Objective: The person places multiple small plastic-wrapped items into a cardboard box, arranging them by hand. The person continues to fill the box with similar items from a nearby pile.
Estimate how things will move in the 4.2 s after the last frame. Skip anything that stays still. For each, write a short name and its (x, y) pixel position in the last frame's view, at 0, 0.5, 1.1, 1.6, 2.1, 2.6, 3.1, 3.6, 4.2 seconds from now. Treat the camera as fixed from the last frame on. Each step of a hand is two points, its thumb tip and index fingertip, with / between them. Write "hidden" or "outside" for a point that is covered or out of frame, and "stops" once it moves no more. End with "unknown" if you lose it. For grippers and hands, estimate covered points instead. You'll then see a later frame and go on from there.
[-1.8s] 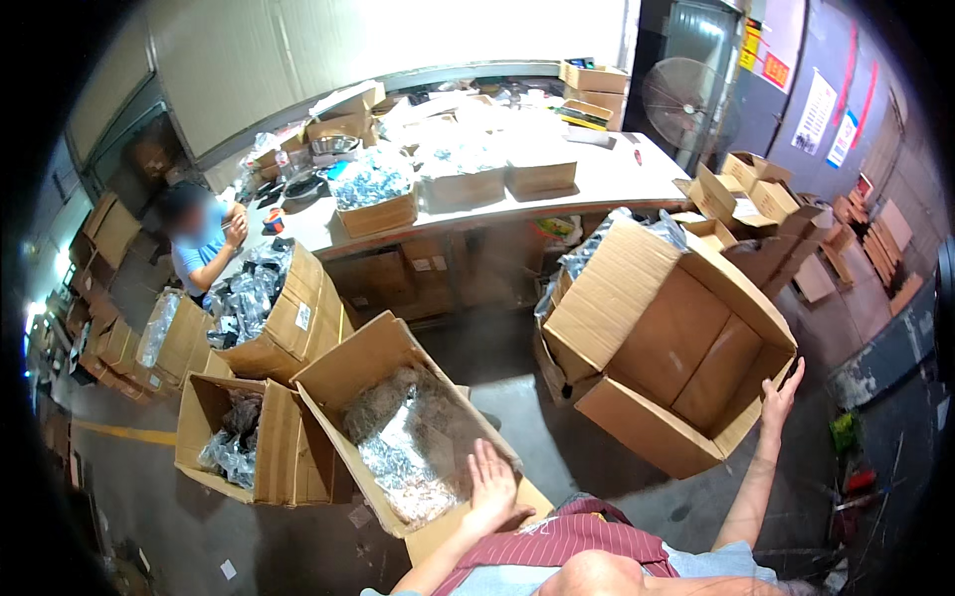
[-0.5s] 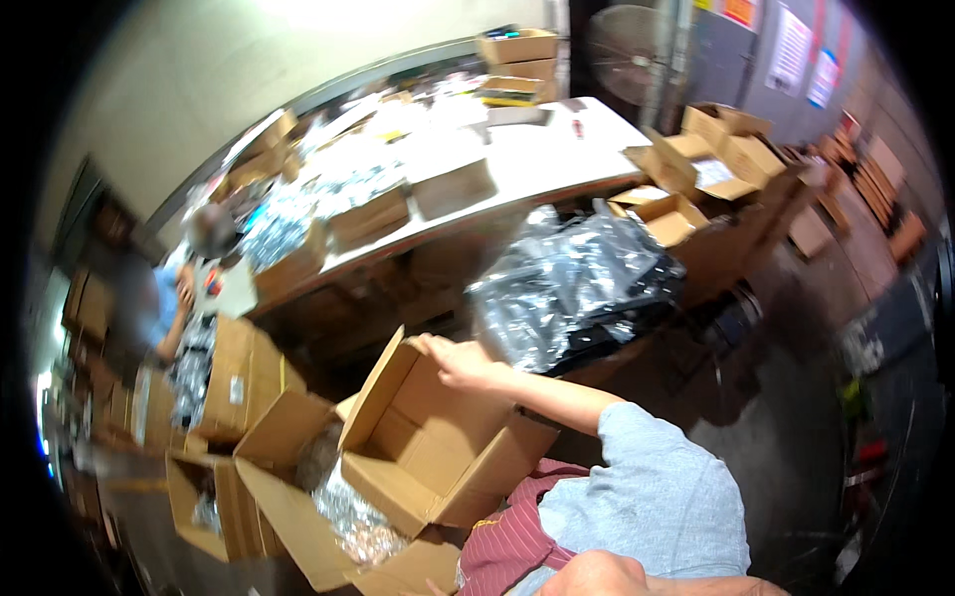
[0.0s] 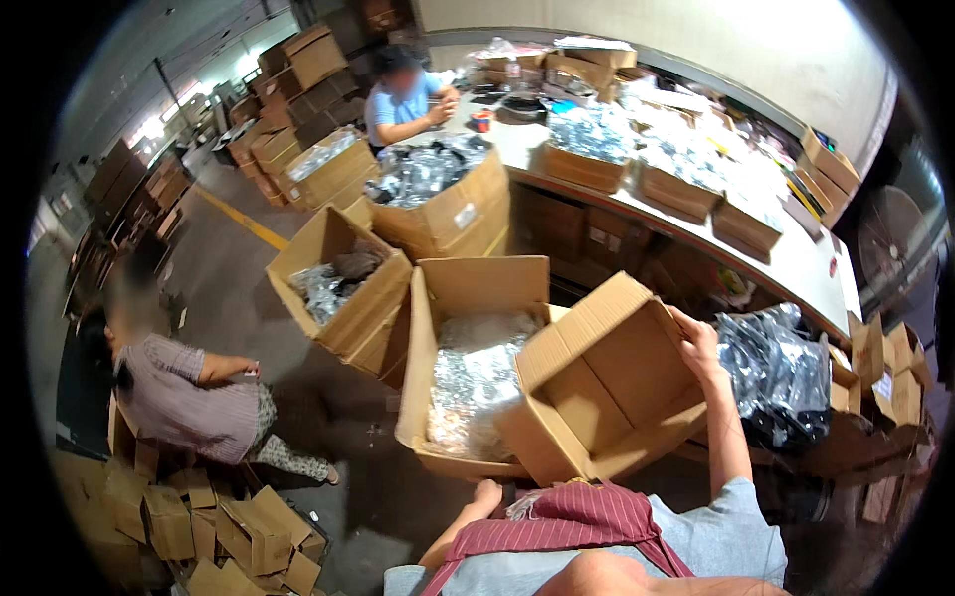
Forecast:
small open cardboard box: (612, 387) (561, 371) (552, 351) (579, 360) (586, 355) (573, 354) stops
bunch of bagged wooden dowels: hidden hidden hidden hidden hidden hidden hidden (461, 435) (487, 360)
left hand: (500, 483)/(494, 489) (425, 414)/(425, 400) (437, 419)/(443, 409) (384, 378)/(375, 400) (389, 394)/(392, 415) (389, 392)/(367, 374) (486, 454)/(463, 429) (473, 452)/(472, 433) (489, 375)/(475, 350)
right hand: (680, 333)/(670, 306) (573, 300)/(555, 282) (556, 429)/(553, 423) (616, 425)/(601, 423) (641, 413)/(622, 410) (612, 423)/(580, 402) (577, 433)/(556, 398) (573, 433)/(568, 422) (537, 439)/(538, 427)

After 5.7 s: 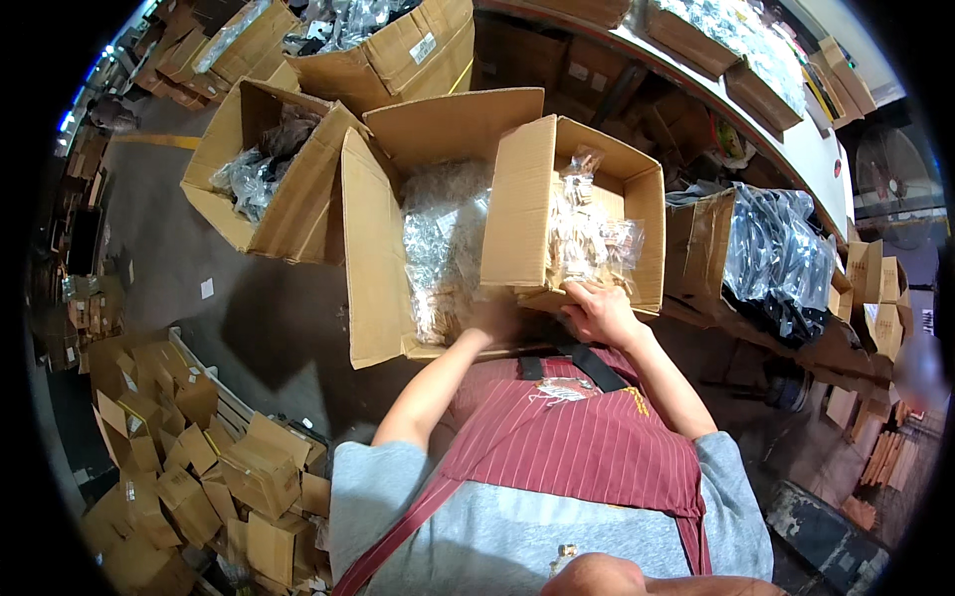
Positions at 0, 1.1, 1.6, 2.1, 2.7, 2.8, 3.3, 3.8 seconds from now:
small open cardboard box: (582, 216) (581, 242) (648, 251) (684, 281) (609, 211) (595, 207) (585, 205) (591, 212)
bunch of bagged wooden dowels: hidden hidden hidden (537, 294) (481, 310) (470, 307) (569, 197) (562, 219)
left hand: (524, 313)/(513, 299) (489, 275)/(472, 257) (490, 323)/(487, 300) (557, 319)/(531, 305) (475, 324)/(478, 309) (472, 318)/(470, 304) (580, 251)/(569, 202) (512, 236)/(503, 192)
right hand: (572, 308)/(575, 298) (636, 271)/(677, 251) (700, 323)/(697, 305) (704, 358)/(705, 350) (648, 270)/(647, 257) (638, 264)/(635, 255) (598, 279)/(617, 265) (618, 289)/(607, 256)

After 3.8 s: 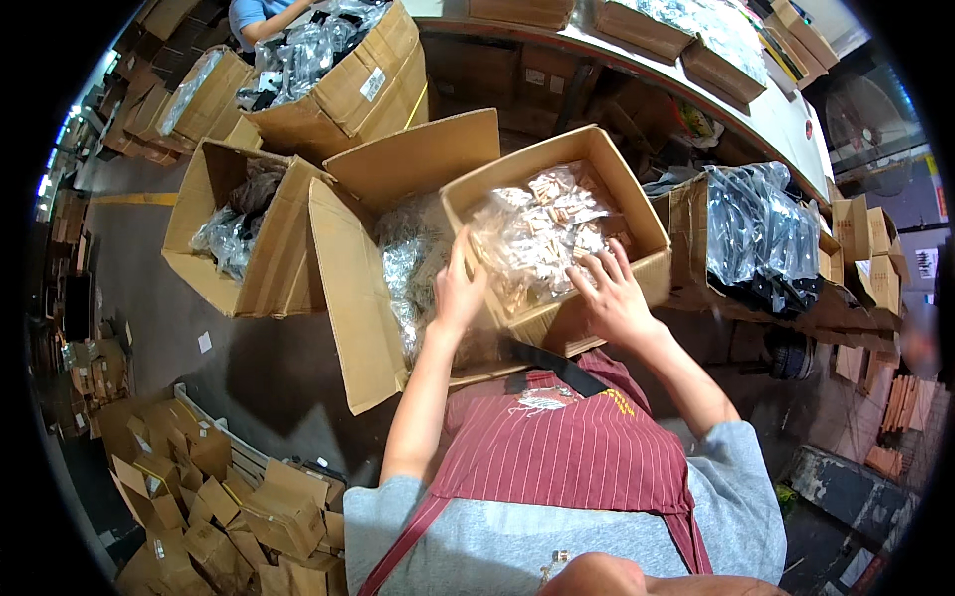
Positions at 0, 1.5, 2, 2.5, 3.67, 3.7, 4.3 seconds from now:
small open cardboard box: (552, 226) (549, 207) (548, 203) (551, 204) (548, 206) (550, 207) (530, 208)
left hand: (480, 265)/(463, 224) (525, 312)/(518, 293) (509, 293)/(501, 279) (508, 315)/(509, 293) (452, 298)/(454, 296) (447, 296)/(452, 295) (448, 328)/(432, 315)
right hand: (594, 297)/(575, 267) (549, 277)/(528, 250) (548, 275)/(525, 231) (557, 275)/(532, 248) (538, 288)/(534, 268) (538, 290)/(533, 268) (529, 290)/(523, 272)

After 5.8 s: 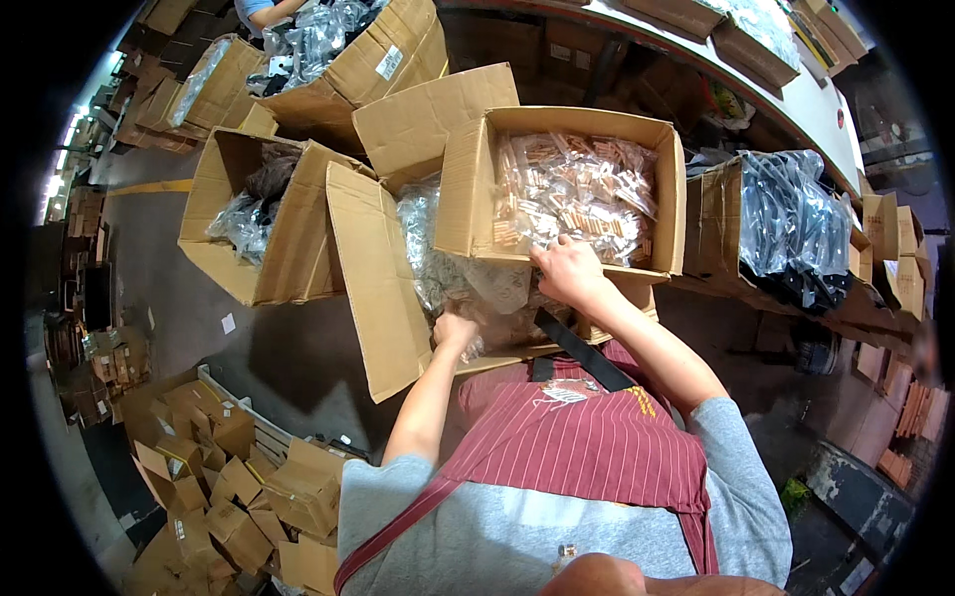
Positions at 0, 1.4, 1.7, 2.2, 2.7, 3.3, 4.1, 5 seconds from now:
bunch of bagged wooden dowels: hidden hidden hidden hidden hidden hidden (491, 199) (526, 215)
left hand: (471, 317)/(452, 311) (459, 336)/(441, 315) (488, 341)/(472, 324) (478, 316)/(455, 307) (494, 338)/(491, 336) (519, 319)/(509, 315) (504, 212)/(491, 180) (476, 338)/(457, 342)
right hand: (550, 276)/(547, 261) (554, 281)/(552, 258) (565, 277)/(556, 252) (562, 272)/(564, 252) (561, 269)/(553, 240) (559, 269)/(554, 255) (544, 276)/(538, 262) (550, 279)/(549, 263)

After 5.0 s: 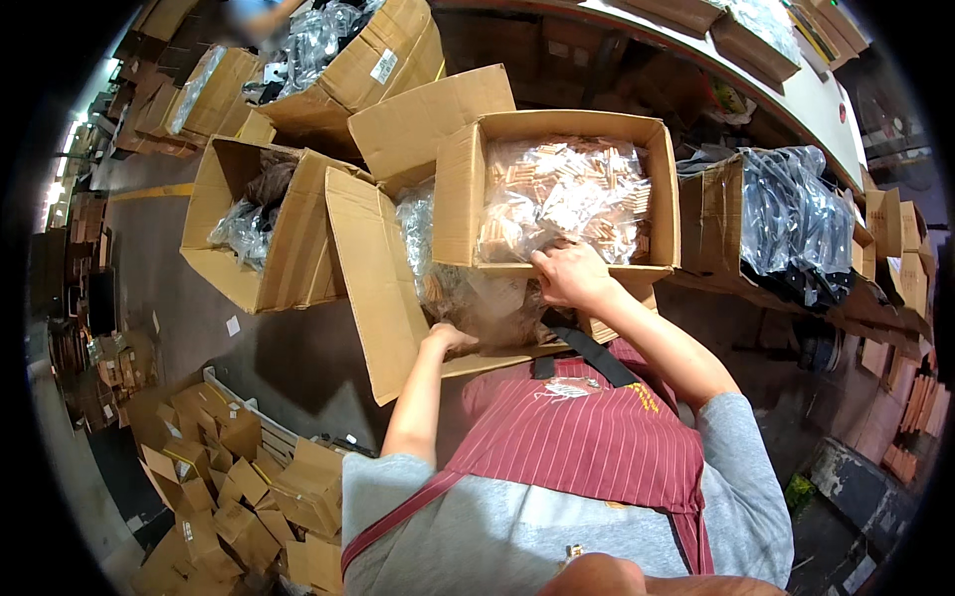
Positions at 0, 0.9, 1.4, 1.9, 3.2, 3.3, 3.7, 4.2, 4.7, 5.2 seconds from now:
bunch of bagged wooden dowels: hidden hidden hidden (421, 298) (500, 195) (500, 195) hidden hidden hidden hidden
left hand: (477, 340)/(459, 343) (492, 310)/(497, 316) (531, 299)/(535, 304) (439, 313)/(426, 302) (429, 262)/(415, 235) (426, 267)/(414, 238) (419, 247)/(415, 235) (421, 222)/(401, 212) (414, 197)/(410, 189) (433, 227)/(430, 219)
right hand: (548, 281)/(547, 265) (547, 277)/(547, 266) (550, 274)/(546, 264) (543, 275)/(546, 266) (543, 282)/(535, 267) (539, 283)/(532, 268) (558, 273)/(566, 251) (572, 278)/(569, 252) (564, 271)/(572, 250) (562, 267)/(573, 250)

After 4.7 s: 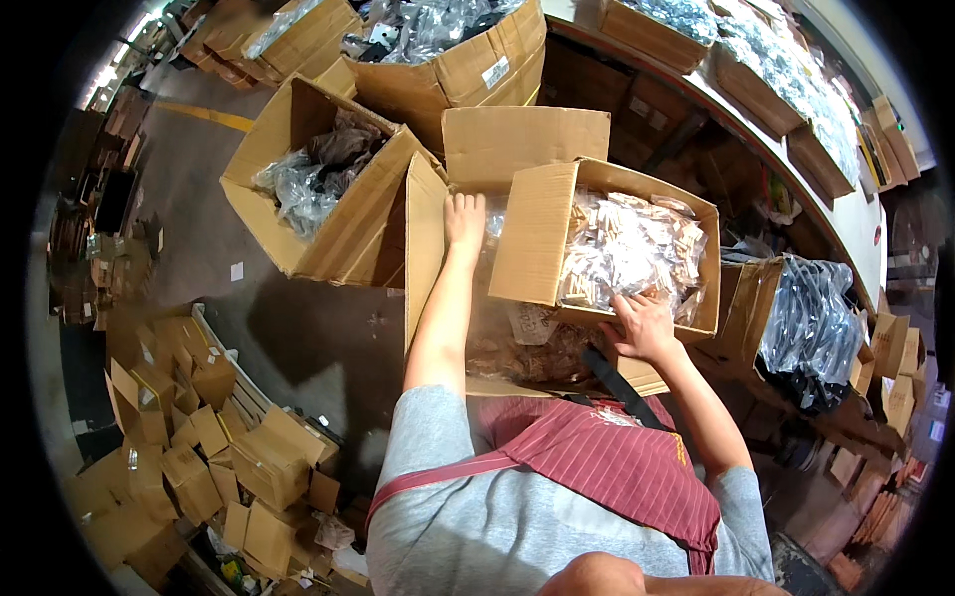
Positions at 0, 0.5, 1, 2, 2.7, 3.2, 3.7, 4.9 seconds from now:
small bag of wooden dowels: hidden hidden hidden hidden hidden hidden (499, 283) (616, 241)
left hand: (478, 208)/(476, 199) (485, 243)/(484, 235) (503, 291)/(492, 266) (502, 259)/(485, 251) (491, 274)/(483, 266) (534, 269)/(514, 267) (507, 287)/(500, 283) (628, 265)/(577, 210)
right hand: (609, 327)/(623, 311) (609, 324)/(624, 312) (608, 321)/(623, 299) (610, 320)/(618, 291) (617, 319)/(634, 302) (621, 318)/(638, 301) (606, 319)/(623, 303) (602, 340)/(607, 299)

